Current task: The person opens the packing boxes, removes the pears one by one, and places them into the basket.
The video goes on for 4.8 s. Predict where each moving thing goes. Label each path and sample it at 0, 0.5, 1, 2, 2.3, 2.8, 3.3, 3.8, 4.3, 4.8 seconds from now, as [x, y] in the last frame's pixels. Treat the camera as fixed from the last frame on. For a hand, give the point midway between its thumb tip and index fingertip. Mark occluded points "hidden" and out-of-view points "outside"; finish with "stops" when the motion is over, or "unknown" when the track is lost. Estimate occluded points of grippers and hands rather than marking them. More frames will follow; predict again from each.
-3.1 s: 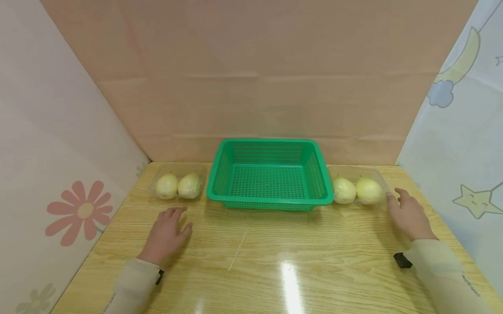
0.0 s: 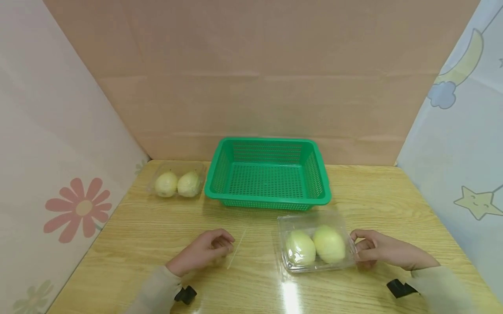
clear plastic clamshell box: [316, 241] [276, 245] [263, 239] [266, 233] [266, 233] [266, 232] [266, 231] [264, 234] stops
yellow pear: [329, 244] [290, 248] [278, 243] [279, 235] stops
yellow pear: [300, 249] [259, 250] [249, 243] [251, 233] stops
left hand: [235, 249] [243, 264] [232, 257] [234, 255] [234, 255] [233, 254] [234, 251] stops
right hand: [361, 256] [318, 265] [306, 262] [240, 262] [238, 261] [237, 258] [239, 254] [270, 250] [293, 246] [292, 244]

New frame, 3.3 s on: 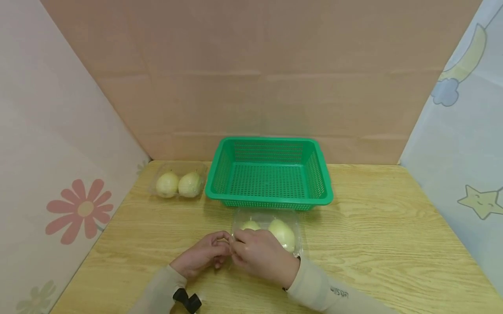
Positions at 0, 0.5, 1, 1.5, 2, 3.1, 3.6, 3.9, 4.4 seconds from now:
left hand: [235, 252] [236, 251] [238, 250] [237, 249] [237, 248] [237, 246] [237, 246] [236, 239] [237, 239]
right hand: [239, 255] [271, 251] [294, 246] [294, 245] [294, 247] [293, 241] [284, 241] [283, 240] [279, 241]

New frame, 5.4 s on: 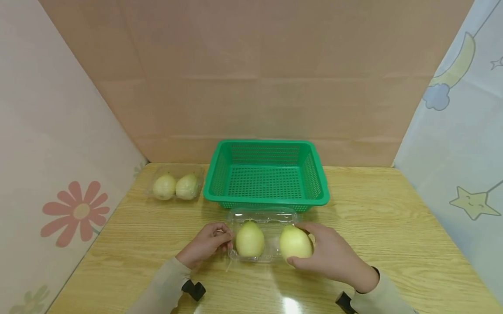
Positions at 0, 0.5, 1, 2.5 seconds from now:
yellow pear: [296, 244] [325, 221] [310, 171] [291, 169]
right hand: [295, 246] [325, 221] [312, 174] [294, 171]

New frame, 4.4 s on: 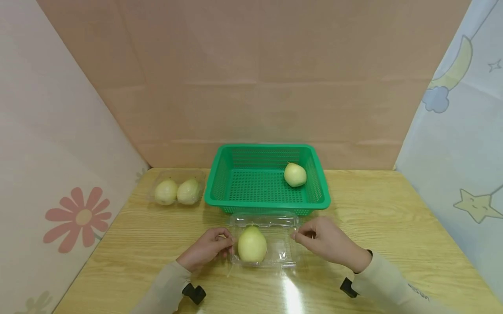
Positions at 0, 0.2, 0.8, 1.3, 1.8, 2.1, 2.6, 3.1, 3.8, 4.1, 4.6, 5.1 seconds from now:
yellow pear: [252, 244] [252, 244] [252, 244] [251, 244] [251, 244] [253, 243] [261, 246] [279, 256] [321, 245] [328, 228] [317, 193] [300, 182]
right hand: [302, 245] [287, 249] [263, 252] [253, 245] [252, 244] [253, 243] [262, 241] [278, 252] [320, 243] [327, 226] [319, 190] [301, 177]

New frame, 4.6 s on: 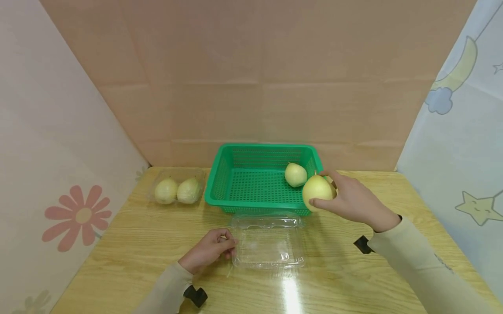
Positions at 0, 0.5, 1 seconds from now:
yellow pear: [317, 194] [301, 182] [298, 187]
right hand: [320, 191] [302, 178] [298, 184]

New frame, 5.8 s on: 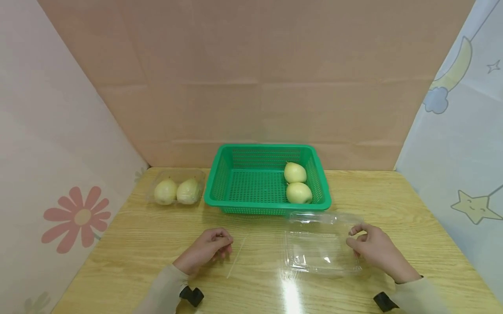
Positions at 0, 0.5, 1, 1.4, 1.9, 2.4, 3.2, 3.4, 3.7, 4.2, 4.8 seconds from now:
clear plastic clamshell box: [324, 244] [354, 242] [367, 231] [365, 215] [356, 206] stops
clear plastic clamshell box: [176, 188] [176, 188] [176, 188] [176, 188] [176, 188] [176, 188] [176, 188] [176, 188] [176, 188] [176, 191] [175, 204]
yellow pear: [165, 192] [165, 192] [165, 192] [165, 192] [165, 192] [165, 192] [165, 192] [165, 192] [165, 193] [164, 194] [163, 206]
yellow pear: [188, 192] [188, 192] [188, 192] [188, 192] [188, 192] [188, 192] [188, 192] [188, 192] [188, 192] [187, 194] [187, 210]
left hand: [235, 244] [235, 245] [233, 244] [233, 246] [229, 243] [218, 237] [141, 201] [144, 198] [147, 194] [147, 196] [145, 207]
right hand: [354, 241] [382, 233] [402, 230] [404, 222] [391, 208] [389, 203] [392, 203] [382, 206] [370, 210] [353, 219] [338, 234]

